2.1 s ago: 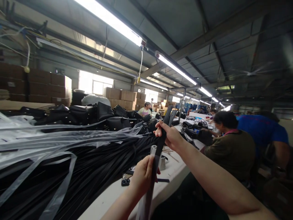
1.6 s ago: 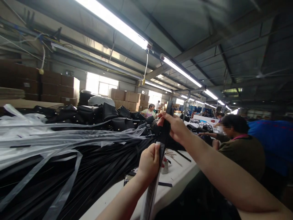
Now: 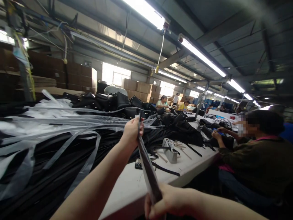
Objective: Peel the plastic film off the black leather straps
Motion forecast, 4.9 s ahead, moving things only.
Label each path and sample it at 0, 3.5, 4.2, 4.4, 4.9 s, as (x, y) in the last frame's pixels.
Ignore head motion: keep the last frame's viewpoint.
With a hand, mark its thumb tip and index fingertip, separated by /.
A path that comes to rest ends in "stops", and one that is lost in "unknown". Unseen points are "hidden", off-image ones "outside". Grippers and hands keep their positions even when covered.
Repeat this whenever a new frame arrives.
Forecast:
translucent plastic film sleeve: hidden (95, 163) (81, 171) stops
left hand: (137, 117)/(140, 121) (114, 180)/(113, 188) outside outside outside
right hand: outside/(150, 215) (118, 170)/(108, 184) (78, 194)/(75, 202) (85, 200)/(84, 208) (64, 211)/outside

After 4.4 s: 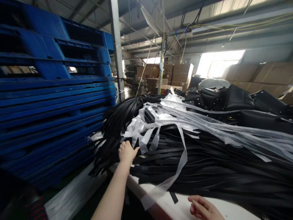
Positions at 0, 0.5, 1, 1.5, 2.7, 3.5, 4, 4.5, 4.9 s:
translucent plastic film sleeve: (184, 156) (184, 156) (184, 156) (184, 156) (184, 156) (174, 147) (149, 151) (157, 149) (157, 149)
translucent plastic film sleeve: (136, 137) (152, 157) (197, 214) outside outside outside outside outside outside
left hand: (136, 146)/(133, 145) (166, 187)/(163, 195) outside outside outside (180, 179)/(175, 167) (139, 197)/(132, 186) outside outside
right hand: (193, 200)/(188, 202) (183, 198)/(176, 202) outside/(198, 218) outside outside outside outside outside outside

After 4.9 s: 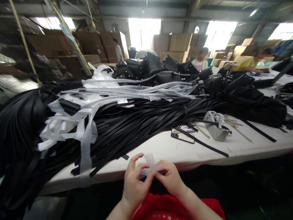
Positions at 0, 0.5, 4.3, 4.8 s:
translucent plastic film sleeve: (150, 165) (140, 159) hidden (144, 177)
pair of black leather straps: hidden hidden (152, 124) (156, 149)
left hand: (151, 172)/(150, 167) (146, 164)/(146, 167) unknown
right hand: (151, 174)/(151, 177) (143, 170)/(143, 174) (141, 129)/(145, 128) (156, 141)/(164, 147)

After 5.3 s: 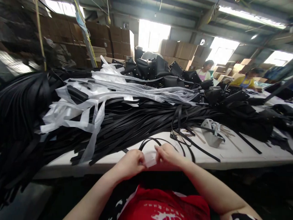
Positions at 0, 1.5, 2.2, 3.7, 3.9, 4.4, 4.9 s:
translucent plastic film sleeve: (150, 159) (144, 176) (141, 173) (141, 170) (142, 172) (133, 169) (133, 170)
pair of black leather straps: (176, 139) (180, 143) (182, 154) (176, 154) (176, 146) (192, 144) (199, 146)
left hand: (145, 169)/(145, 171) (146, 185)/(140, 187) (144, 180)/(138, 185) (143, 178)/(140, 182) (144, 179)/(141, 182) (140, 169)/(135, 172) (140, 171)/(136, 173)
right hand: (155, 143)/(157, 158) (151, 156)/(148, 155) (150, 150)/(148, 155) (143, 160)/(141, 159) (153, 147)/(147, 148) (182, 139)/(167, 146) (197, 140)/(176, 147)

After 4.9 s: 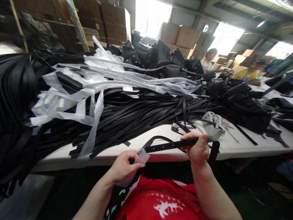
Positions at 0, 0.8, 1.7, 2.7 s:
translucent plastic film sleeve: (136, 164) (139, 162) (134, 173) (130, 182)
pair of black leather straps: (208, 140) (180, 149) (183, 152) (174, 135)
left hand: (144, 164)/(139, 167) (142, 153)/(145, 161) (144, 158)/(143, 172) (146, 156)/(144, 168)
right hand: (206, 134)/(182, 140) (151, 141)/(147, 154) (160, 140)/(158, 147) (165, 138)/(158, 139)

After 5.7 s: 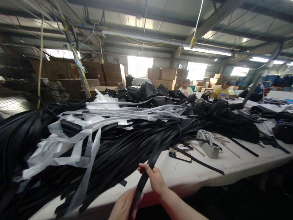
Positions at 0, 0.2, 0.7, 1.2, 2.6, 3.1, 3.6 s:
translucent plastic film sleeve: (134, 207) (135, 206) (131, 208) (154, 167) (149, 170) (130, 116) (123, 95)
pair of black leather straps: (150, 166) (146, 173) (153, 160) (169, 134) (148, 163) (130, 115) (123, 95)
left hand: (138, 187)/(140, 203) (140, 183)/(141, 199) (144, 167)/(149, 182) (169, 125)/(171, 141) (156, 114)/(155, 126) unknown
right hand: (147, 164)/(140, 165) (143, 173)/(134, 173) (168, 127)/(160, 128) (181, 103)/(166, 107) (149, 182)/(141, 174) unknown

